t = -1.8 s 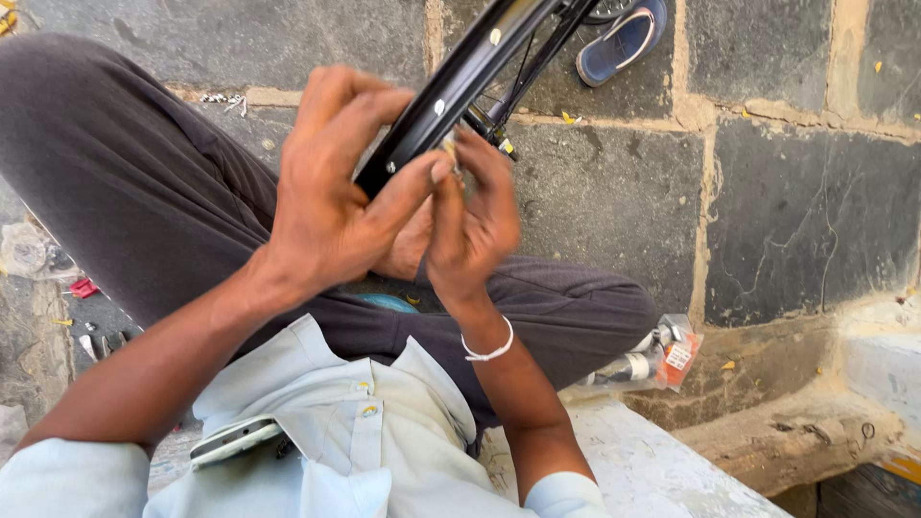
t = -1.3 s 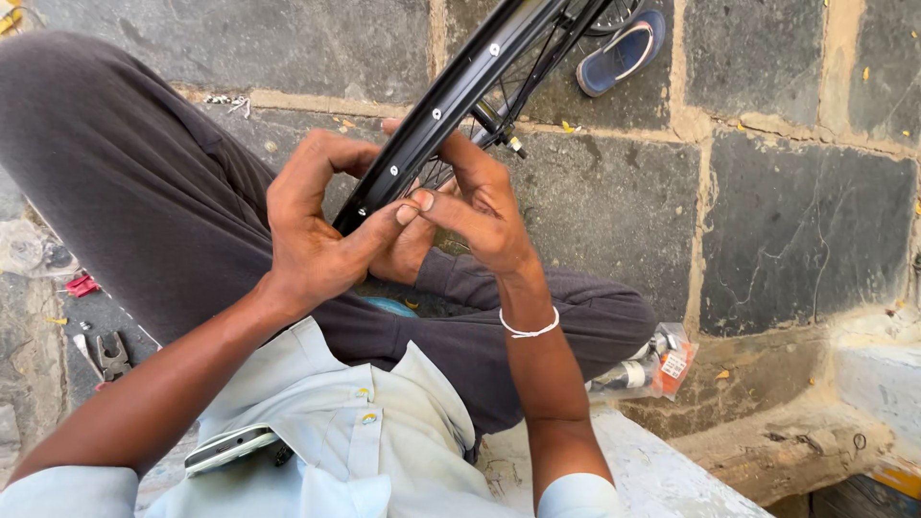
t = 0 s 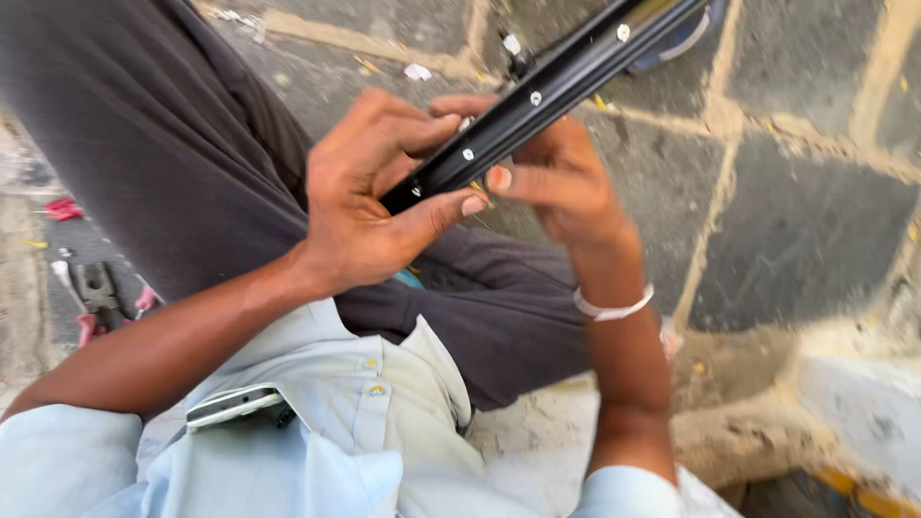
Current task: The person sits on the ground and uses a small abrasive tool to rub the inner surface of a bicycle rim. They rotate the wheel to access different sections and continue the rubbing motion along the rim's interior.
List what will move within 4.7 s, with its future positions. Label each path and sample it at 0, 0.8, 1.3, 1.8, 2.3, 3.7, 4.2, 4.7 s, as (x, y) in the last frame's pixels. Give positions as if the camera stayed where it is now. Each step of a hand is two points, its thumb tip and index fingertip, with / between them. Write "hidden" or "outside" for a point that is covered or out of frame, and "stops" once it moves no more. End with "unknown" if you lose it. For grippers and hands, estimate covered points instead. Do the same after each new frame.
black spoked bicycle wheel: (540, 98) (506, 55) (507, 85) (515, 88) (519, 77) (520, 81) (521, 93) (520, 100)
small round metal tool: (469, 127) (489, 127) (491, 129) (492, 130) (493, 132) hidden (485, 165) hidden
left hand: (472, 204)/(451, 124) (463, 153)/(459, 77) (457, 184)/(426, 139) (461, 177)/(438, 106) (466, 175)/(450, 115) (461, 187)/(437, 106) (461, 198)/(441, 133) (452, 183)/(422, 127)
right hand: (504, 186)/(462, 115) (487, 157)/(513, 129) (446, 165)/(452, 102) (448, 183)/(475, 145) (478, 136)/(497, 104) (463, 177)/(475, 91) (449, 165)/(467, 109) (452, 170)/(478, 111)

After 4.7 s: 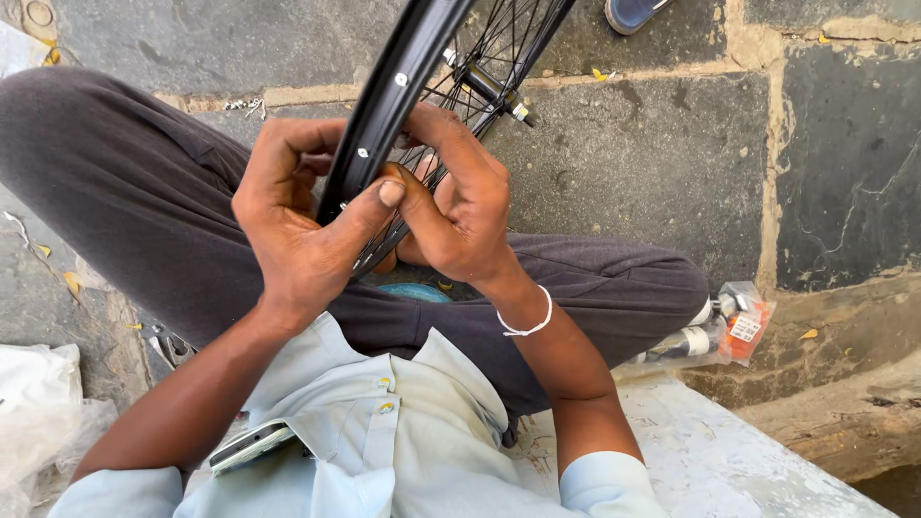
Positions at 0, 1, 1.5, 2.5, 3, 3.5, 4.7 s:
black spoked bicycle wheel: (439, 86) (469, 109) (435, 89) (434, 105) (448, 101) (431, 93) (418, 58)
small round metal tool: hidden hidden (422, 173) (384, 158) (417, 167) hidden hidden
left hand: (393, 184)/(351, 139) (429, 224)/(407, 180) (405, 201)/(367, 126) (370, 197)/(339, 156) (401, 209)/(370, 166) (409, 188)/(364, 92) (404, 137)/(353, 62)
right hand: (392, 172)/(401, 109) (444, 197)/(392, 136) (395, 164)/(420, 123) (386, 190)/(383, 135) (395, 181)/(412, 142) (430, 173)/(446, 144) (434, 149)/(451, 124)

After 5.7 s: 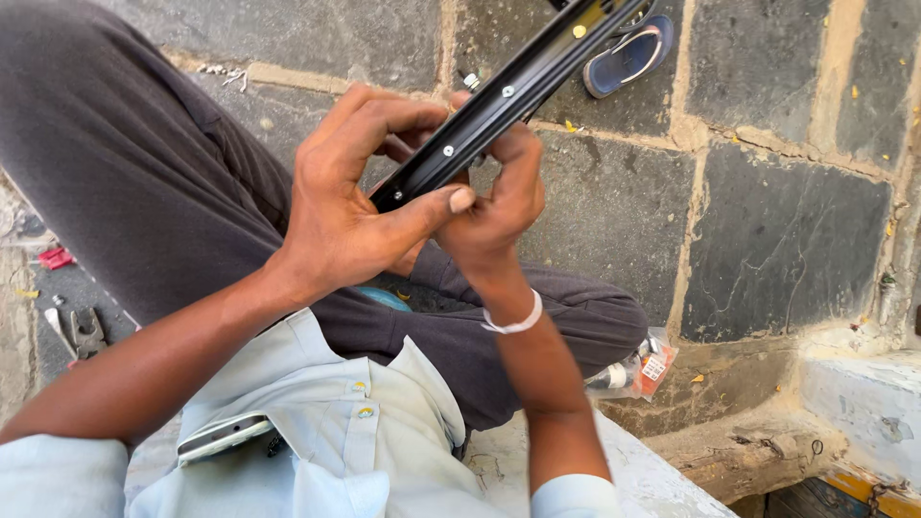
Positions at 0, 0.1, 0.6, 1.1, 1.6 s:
black spoked bicycle wheel: (507, 94) (511, 92) (501, 75) (484, 103) (482, 109)
small round metal tool: hidden hidden (474, 125) (448, 164) hidden
left hand: (452, 199)/(431, 124) (462, 192)/(427, 116) (489, 143)/(471, 53) (447, 186)/(414, 127) (445, 180)/(410, 135)
right hand: (429, 141)/(468, 113) (432, 144)/(481, 136) (469, 166)/(491, 139) (457, 173)/(455, 95) (431, 157)/(454, 130)

